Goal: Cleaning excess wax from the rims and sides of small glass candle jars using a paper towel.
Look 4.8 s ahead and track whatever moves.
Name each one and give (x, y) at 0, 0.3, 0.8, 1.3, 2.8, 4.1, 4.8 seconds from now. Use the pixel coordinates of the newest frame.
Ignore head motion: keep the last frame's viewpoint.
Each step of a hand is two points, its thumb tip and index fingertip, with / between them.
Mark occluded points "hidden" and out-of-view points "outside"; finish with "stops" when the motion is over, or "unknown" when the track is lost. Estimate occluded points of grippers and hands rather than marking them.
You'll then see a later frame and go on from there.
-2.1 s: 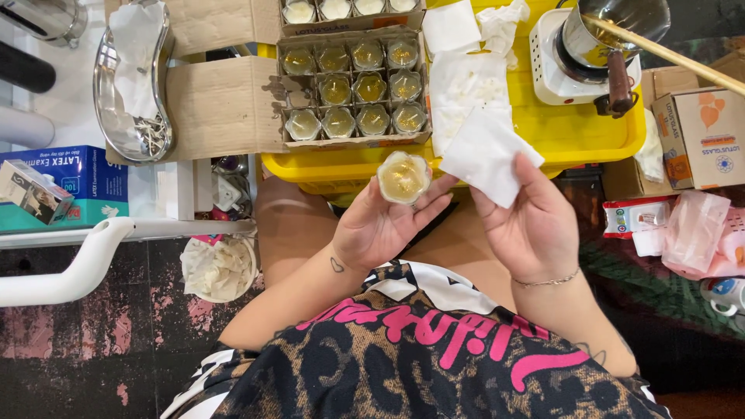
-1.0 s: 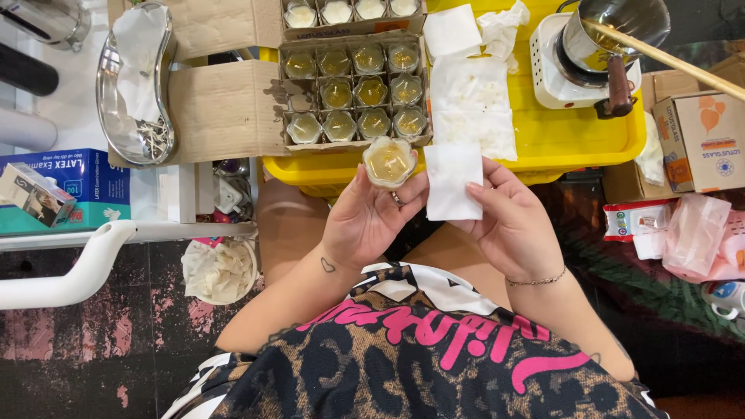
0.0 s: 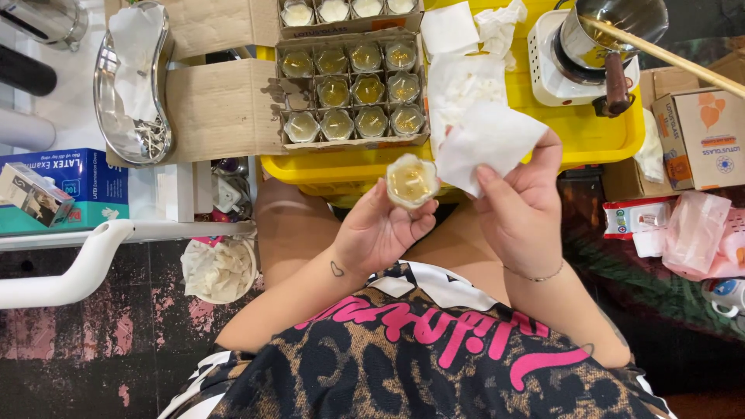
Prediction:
small glass candle jar: (411, 182) (422, 195) (419, 195) (420, 197) (430, 206) (423, 198) (426, 205)
white paper towel: (487, 145) (457, 147) (465, 161) (490, 167) (486, 163) (498, 178) (506, 161)
left hand: (377, 180)/(416, 167) (390, 186)/(431, 184) (388, 186)/(428, 181) (388, 187)/(434, 178) (401, 198)/(437, 181) (392, 191)/(433, 187) (392, 204)/(435, 186)
right hand: (482, 174)/(519, 122) (463, 166)/(506, 97) (469, 182)/(523, 100) (511, 177)/(531, 105) (498, 174)/(545, 95) (498, 199)/(579, 146) (518, 175)/(564, 111)

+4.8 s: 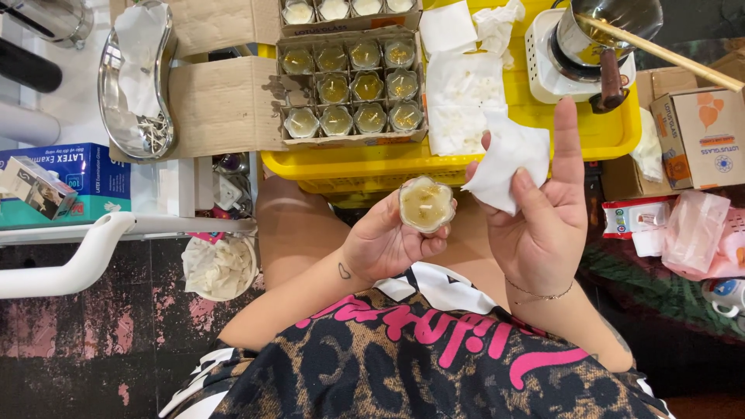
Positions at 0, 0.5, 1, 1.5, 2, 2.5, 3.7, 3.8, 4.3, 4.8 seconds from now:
small glass candle jar: (427, 205) (419, 203) (408, 193) (399, 189) (399, 187) (392, 183) (380, 175) (388, 183) (419, 199) (415, 199)
white paper towel: (508, 161) (508, 163) (512, 160) (501, 166) (502, 166) (492, 179) (469, 198) (488, 182) (450, 183) (462, 202)
left hand: (393, 204)/(437, 186) (387, 205)/(430, 185) (380, 189)/(424, 180) (371, 188)/(416, 176) (371, 187)/(415, 175) (364, 182)/(406, 167) (351, 176)/(390, 159) (359, 182)/(399, 165) (386, 201)/(426, 181) (386, 195)/(424, 180)
right hand: (520, 174)/(565, 110) (513, 183)/(581, 100) (524, 180)/(559, 104) (511, 183)/(507, 138) (515, 177)/(496, 147) (501, 186)/(481, 159) (481, 208)/(466, 201) (476, 192)/(477, 174) (457, 193)/(461, 152) (473, 214)/(499, 178)

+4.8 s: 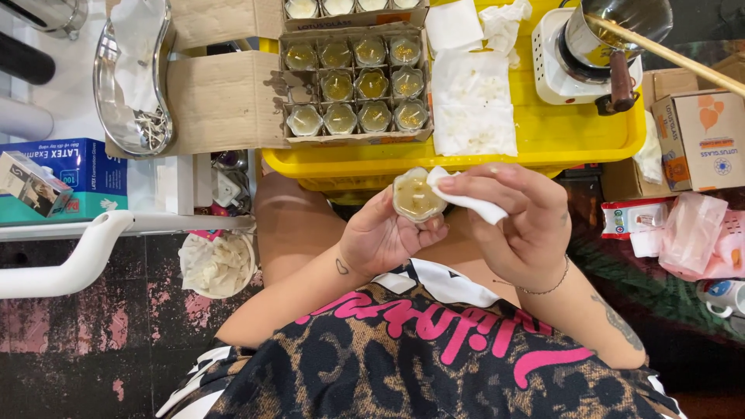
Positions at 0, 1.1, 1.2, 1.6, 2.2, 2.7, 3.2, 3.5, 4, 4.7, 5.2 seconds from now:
small glass candle jar: (418, 194) (422, 198) (421, 194) (433, 179) (444, 187) (444, 192) (441, 190) (433, 181) (422, 172) (421, 174) (426, 179)
white paper towel: (466, 198) (470, 213) (488, 217) (473, 191) (486, 200) (482, 200) (481, 199) (467, 195) (456, 196) (487, 196) (507, 181)
left hand: (389, 191)/(426, 176) (392, 204)/(418, 177) (394, 201)/(413, 170) (410, 202)/(415, 148) (411, 200)/(430, 151) (429, 221)/(435, 160) (447, 224)/(425, 172) (445, 215)/(415, 168) (439, 199)/(411, 146) (436, 199)/(407, 142) (443, 206)/(414, 156)
right hand: (476, 209)/(503, 174) (476, 233)/(499, 189) (484, 235)/(506, 186) (471, 212)/(524, 160) (478, 210)/(555, 160) (482, 206)/(552, 161) (488, 207)/(548, 162) (482, 212)/(524, 182) (472, 208)/(504, 172) (502, 196)/(509, 126) (517, 189)/(566, 137)

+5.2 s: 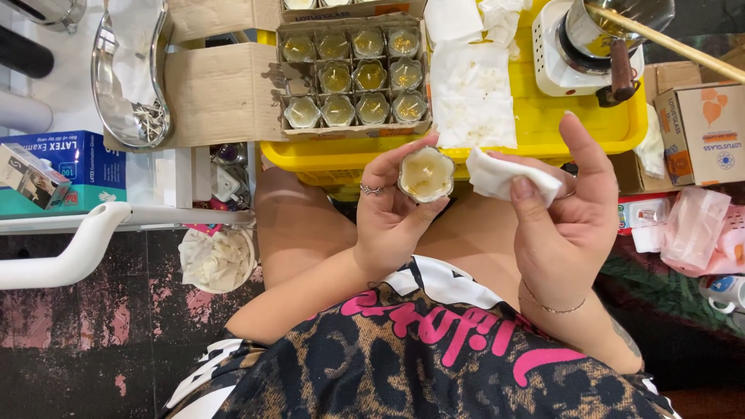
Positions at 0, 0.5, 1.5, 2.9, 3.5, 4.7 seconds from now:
white paper towel: (508, 177) (472, 186) (507, 190) (486, 175) (469, 196) (471, 202)
left hand: (444, 201)/(415, 151) (447, 206)/(409, 160) (447, 209)/(404, 162) (442, 213)/(412, 160) stops
right hand: (518, 184)/(568, 132) (491, 188)/(484, 164) (532, 172)/(536, 143) (481, 186)/(478, 154) (476, 192)/(491, 187) (481, 192)/(498, 197)

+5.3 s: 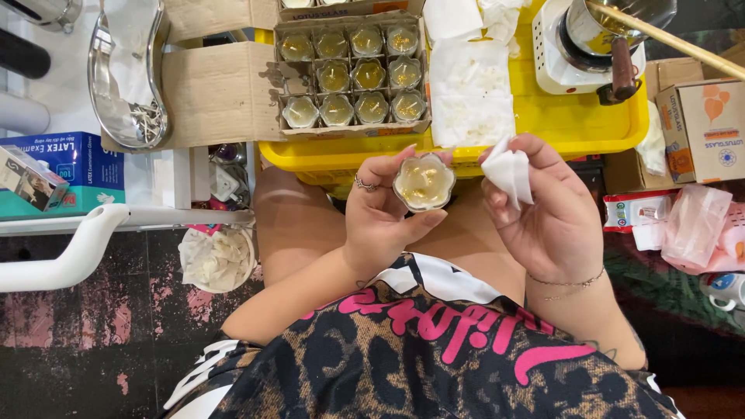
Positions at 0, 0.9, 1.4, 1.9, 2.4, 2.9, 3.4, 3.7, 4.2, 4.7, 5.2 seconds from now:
small glass candle jar: (424, 183) (448, 211) (450, 215) (448, 212) (443, 204) (444, 204) (455, 236) (455, 240) (454, 246) (450, 236) (448, 234)
white paper towel: (508, 171) (492, 173) (501, 196) (499, 208) (521, 166) (509, 188) (472, 188) (463, 216) (453, 223) (484, 203) (500, 168)
left hand: (440, 220)/(411, 156) (444, 249)/(441, 183) (445, 253)/(446, 185) (445, 247)/(447, 177) (445, 241)/(440, 176) (445, 240)/(438, 174) (438, 270)/(450, 209) (434, 271)/(442, 213) (433, 272)/(453, 216) (428, 267)/(446, 208) (431, 268)/(453, 204)
right hand: (527, 169)/(520, 151) (489, 170)/(505, 155) (496, 185)/(525, 161) (501, 206)/(522, 172) (523, 181)/(544, 138) (504, 194)/(542, 175) (478, 183)/(490, 160) (475, 193)/(469, 196) (461, 245)/(451, 246) (480, 202)/(477, 206) (514, 171)/(497, 120)

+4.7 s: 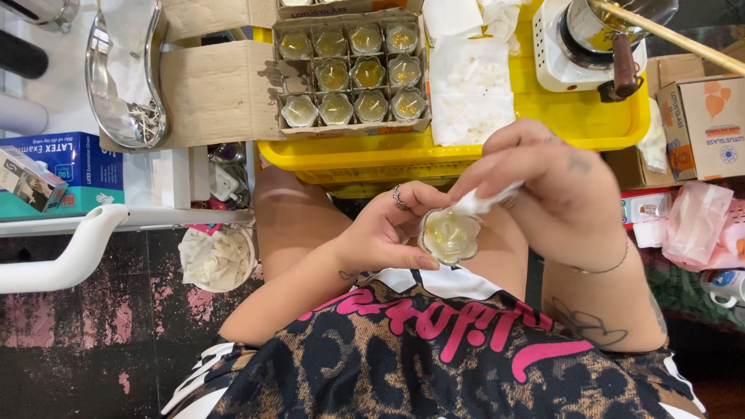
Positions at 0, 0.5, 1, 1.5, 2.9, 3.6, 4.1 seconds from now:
small glass candle jar: (449, 234) (448, 231) (391, 175) (283, 30) (294, 74) (306, 73) (302, 77)
white paper towel: (483, 200) (499, 165) (516, 137) (533, 91) (530, 97) (528, 97) (520, 97)
left hand: (428, 265)/(445, 206) (431, 266)/(453, 201) (404, 213)/(377, 154) (308, 55)/outside (311, 87)/(263, 43) (312, 85)/(268, 45) (279, 62)/(249, 38)
right hand: (480, 199)/(477, 203) (514, 168)/(497, 117) (517, 145)/(519, 101) (523, 91)/(550, 69) (522, 99)/(551, 81) (520, 99)/(549, 80) (518, 98)/(538, 82)

